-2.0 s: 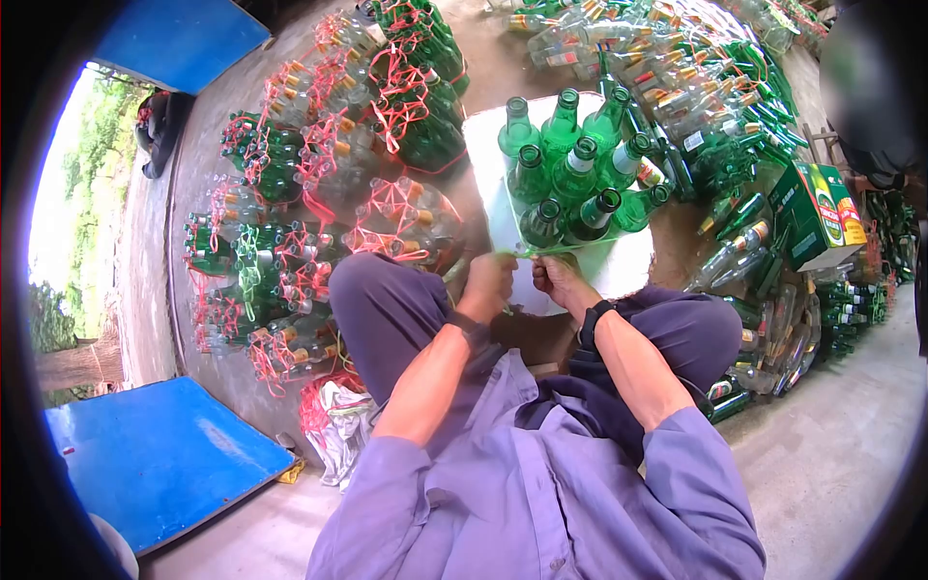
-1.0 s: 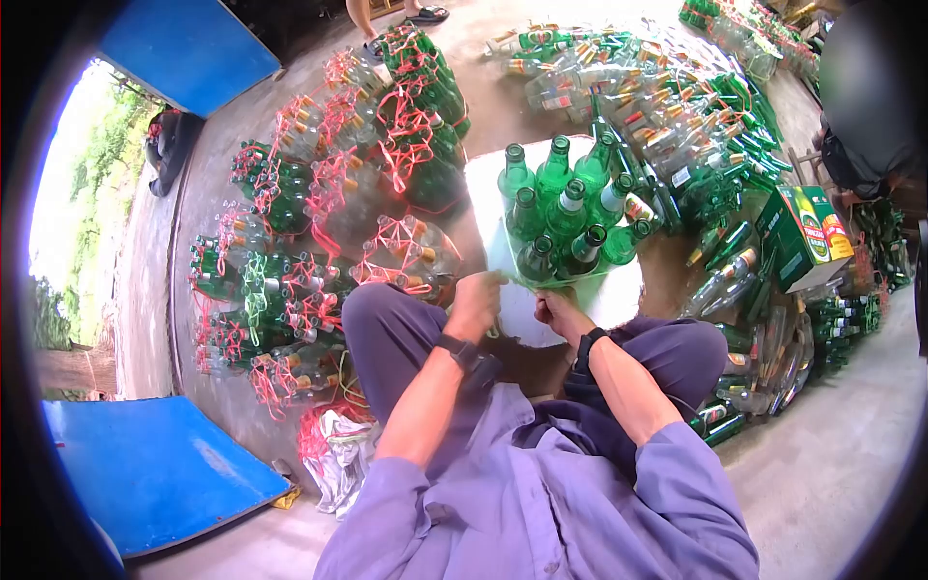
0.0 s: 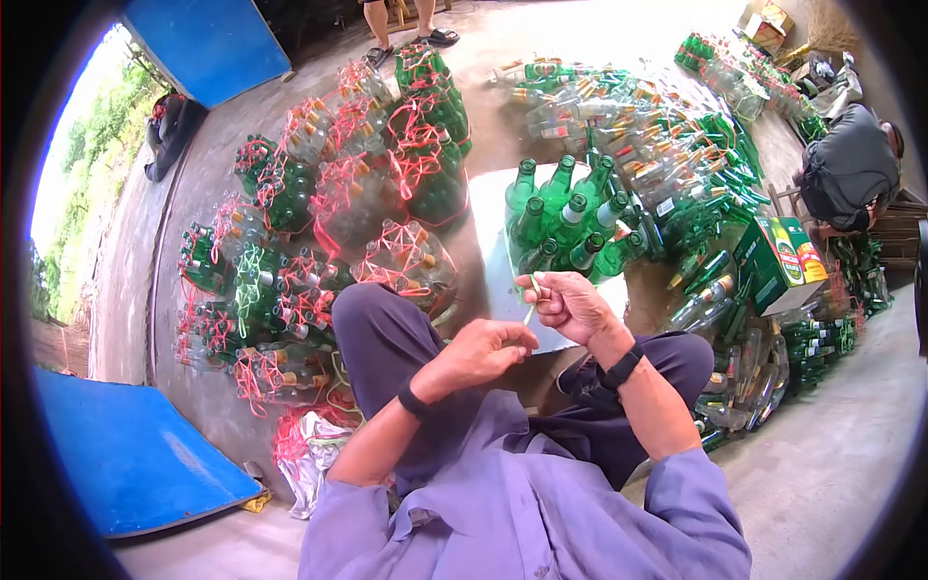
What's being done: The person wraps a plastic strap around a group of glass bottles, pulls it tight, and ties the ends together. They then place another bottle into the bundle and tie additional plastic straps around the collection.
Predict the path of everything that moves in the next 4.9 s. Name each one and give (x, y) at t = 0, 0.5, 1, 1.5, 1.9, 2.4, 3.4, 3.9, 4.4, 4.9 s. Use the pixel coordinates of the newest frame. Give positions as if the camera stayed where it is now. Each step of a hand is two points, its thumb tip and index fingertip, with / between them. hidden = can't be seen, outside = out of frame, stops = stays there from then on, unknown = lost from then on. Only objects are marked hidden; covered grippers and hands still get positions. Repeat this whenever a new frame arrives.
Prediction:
light green plastic strap: (532, 302) (551, 289) (546, 274) (550, 278) (562, 295) (553, 318) (532, 308) (551, 280) (557, 282) (508, 339)
left hand: (518, 350)/(531, 348) (547, 296)/(555, 296) (525, 257)/(534, 268) (556, 260)/(556, 236) (567, 253)/(553, 237) (570, 260)/(562, 248) (571, 256)/(551, 250) (562, 253)/(543, 245) (562, 254)/(556, 242) (574, 258)/(559, 249)
right hand: (541, 275)/(525, 282) (565, 297)/(562, 306) (557, 281)/(553, 299) (552, 289)/(542, 308) (576, 316)/(578, 338) (550, 361)/(558, 364) (520, 347)/(519, 359) (565, 289)/(551, 295) (576, 271)/(568, 287) (509, 305)/(515, 308)

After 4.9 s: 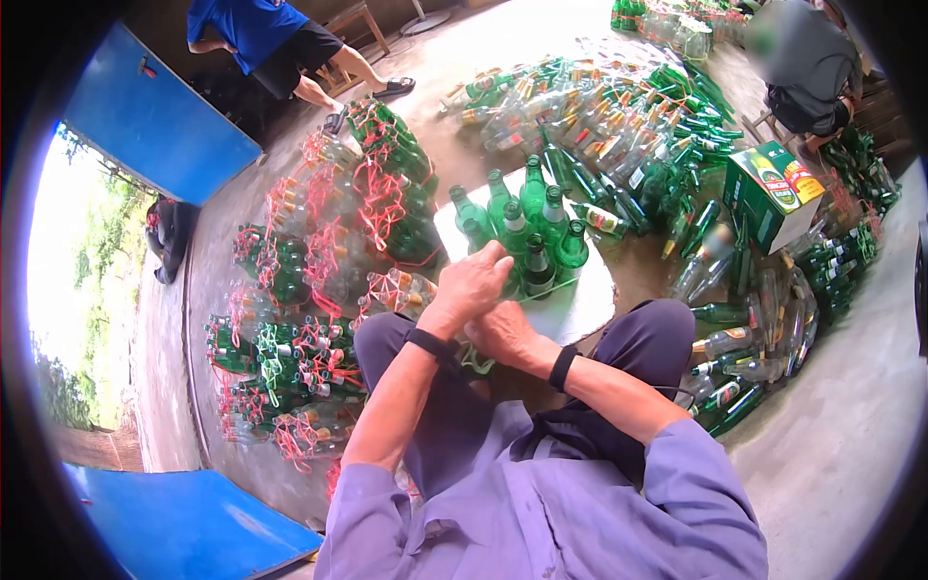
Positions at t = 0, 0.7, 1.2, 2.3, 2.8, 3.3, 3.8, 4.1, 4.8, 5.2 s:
light green plastic strap: (476, 357) (492, 320) (503, 287) (558, 228) (558, 248) (551, 261) (543, 259) (542, 263) (535, 265) (503, 274)
left hand: (513, 266)/(501, 261) (509, 260)/(500, 249) (501, 336)/(504, 320) (494, 148)/(495, 161) (530, 148)/(509, 159) (491, 165)/(483, 172) (480, 141)/(481, 145) (465, 164)/(467, 165) (449, 242)/(447, 249) (492, 328)/(500, 341)
right hand: (473, 325)/(480, 326) (497, 339)/(507, 341) (507, 298)/(506, 314) (613, 239)/(589, 226) (630, 216)/(594, 198) (620, 216)/(593, 208) (608, 219)/(590, 214) (608, 221)/(586, 215) (608, 219)/(591, 213) (553, 253)/(540, 265)

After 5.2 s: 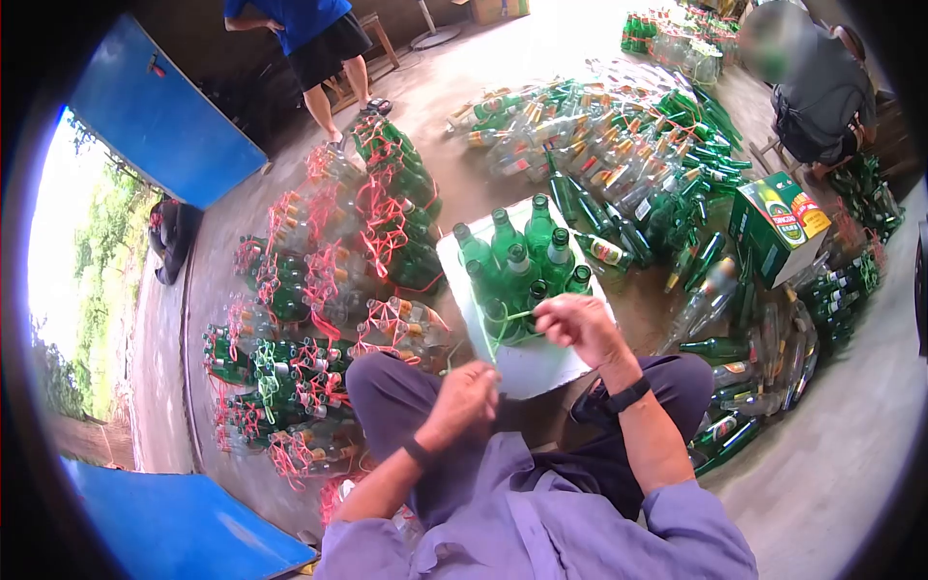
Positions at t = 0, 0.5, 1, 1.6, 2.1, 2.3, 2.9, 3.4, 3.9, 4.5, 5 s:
light green plastic strap: (505, 320) (498, 337) (528, 313) (535, 311) (544, 309) (542, 314) (535, 314) (528, 315) (466, 294) (466, 282) (464, 273)
left hand: (491, 373)/(498, 385) (533, 422)/(537, 421) (506, 308)/(500, 278) (502, 299)/(511, 271) (512, 303)/(496, 263) (515, 312)/(479, 269) (515, 314)/(504, 300) (510, 313)/(490, 299) stops
right hand: (556, 303)/(542, 314) (504, 341)/(502, 340) (507, 328)/(505, 347) (515, 342)/(519, 358) (528, 331)/(528, 350) (528, 332)/(532, 350) (520, 357)/(524, 369) (543, 330)/(555, 314) (525, 299)/(543, 298) (529, 315)/(538, 304) (511, 233)/(523, 207)

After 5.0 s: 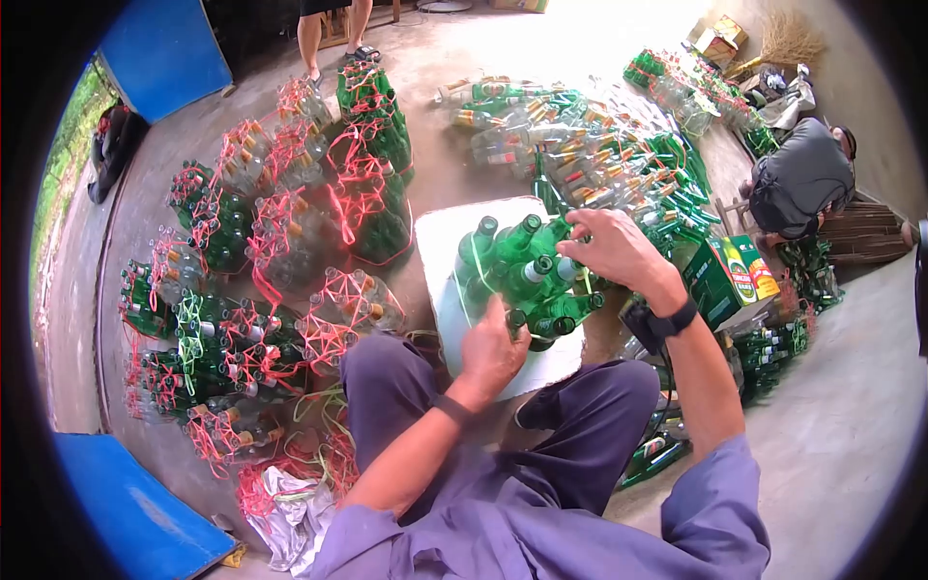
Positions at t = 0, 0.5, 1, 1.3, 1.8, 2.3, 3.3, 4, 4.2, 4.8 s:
light green plastic strap: (480, 268) (477, 264) (481, 266) (480, 264) (482, 270) (484, 269) (537, 336) (557, 319) (552, 318) (542, 317)
bundle of green glass bottles: (523, 274) (516, 274) (517, 273) (519, 270) (519, 268) (517, 268) (546, 279) (560, 291) (557, 290) (551, 288)
right hand: (565, 246)/(573, 220) (526, 236)/(545, 223) (524, 225)/(545, 215) (519, 221)/(550, 217) (539, 275)/(554, 269) (530, 259)/(548, 252) (642, 371)/(648, 373) (578, 479)/(577, 484) (608, 465)/(607, 466) (623, 459)/(618, 463)

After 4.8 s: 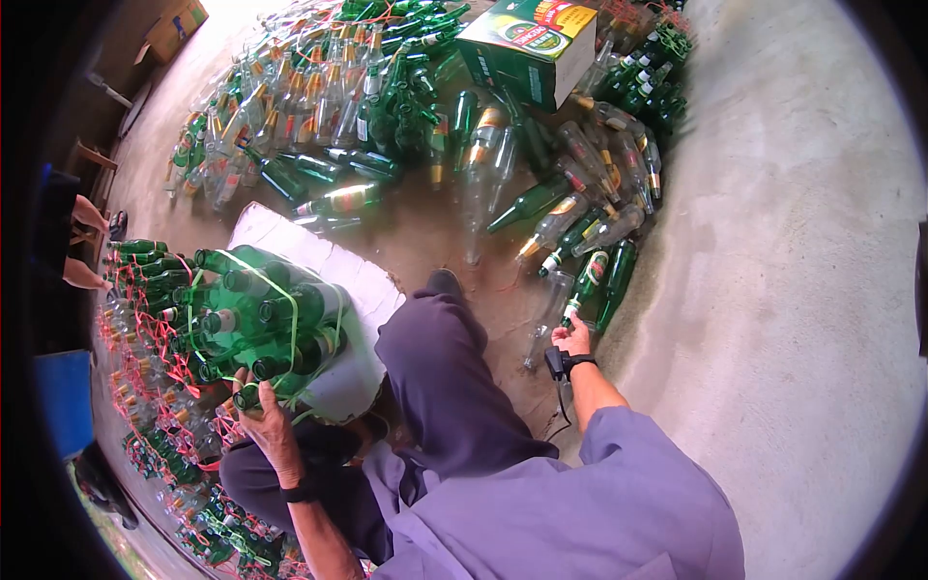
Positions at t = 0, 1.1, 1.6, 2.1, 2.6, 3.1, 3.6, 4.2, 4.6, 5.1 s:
light green plastic strap: (293, 336) (294, 355) (277, 383) (219, 382) stops
bundle of green glass bottles: (258, 322) (245, 330) (231, 346) (226, 350) (222, 350) (221, 349) (223, 349) (228, 347) (226, 353) (227, 355)
green beer bottle with label: (586, 284) (599, 291) (483, 262) (177, 391) (185, 397) (189, 370) (194, 357) (189, 359) (180, 382) (190, 379)
right hand: (570, 312)/(570, 318) (616, 305)/(614, 318) (559, 270)/(571, 271) (158, 431)/(171, 397) (165, 389)/(179, 364) (140, 340)/(162, 313) (145, 324)/(164, 290) (136, 326)/(154, 299) (137, 365)/(151, 327) (143, 350)/(161, 319)

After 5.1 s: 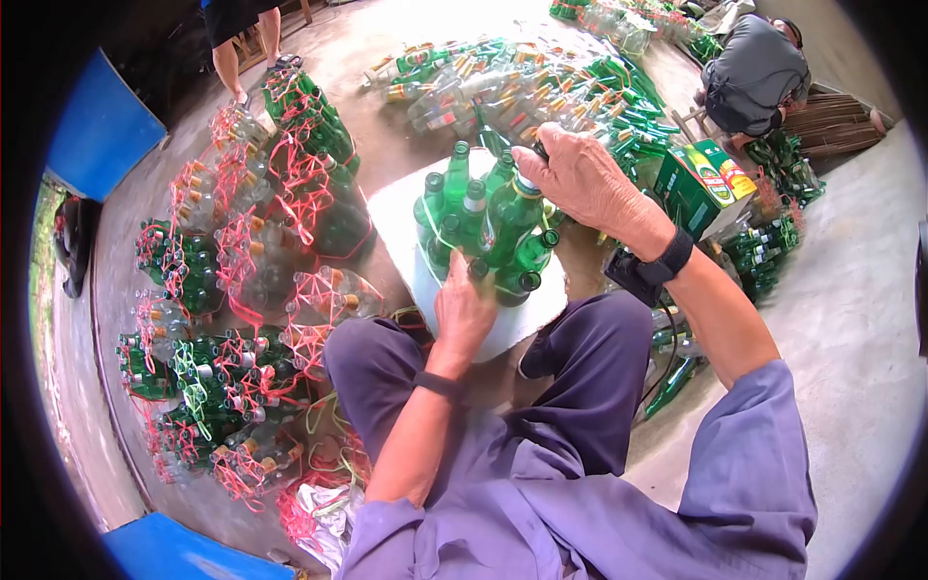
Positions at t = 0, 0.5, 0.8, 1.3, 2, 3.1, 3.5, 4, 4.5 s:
light green plastic strap: (441, 239) (442, 236) (444, 237) (443, 236) (443, 237) (445, 233) (452, 257) (471, 299) (492, 300)
green beer bottle with label: (513, 210) (516, 221) (505, 241) (508, 239) (513, 240) hidden hidden (504, 249) (504, 249)
left hand: (489, 274)/(459, 248) (489, 275)/(460, 249) (490, 276)/(464, 251) (490, 276)/(464, 252) (490, 278)/(464, 252) (491, 273)/(463, 252) (477, 309)/(461, 290) (494, 361)/(492, 351) (508, 362)/(506, 347)
right hand: (525, 154)/(554, 158) (524, 173)/(552, 173) (500, 191)/(528, 188) (511, 205)/(542, 195) (518, 203)/(542, 190) (486, 237)/(503, 190) (487, 239)/(504, 194) (517, 314)/(517, 292) (502, 303)/(496, 317)

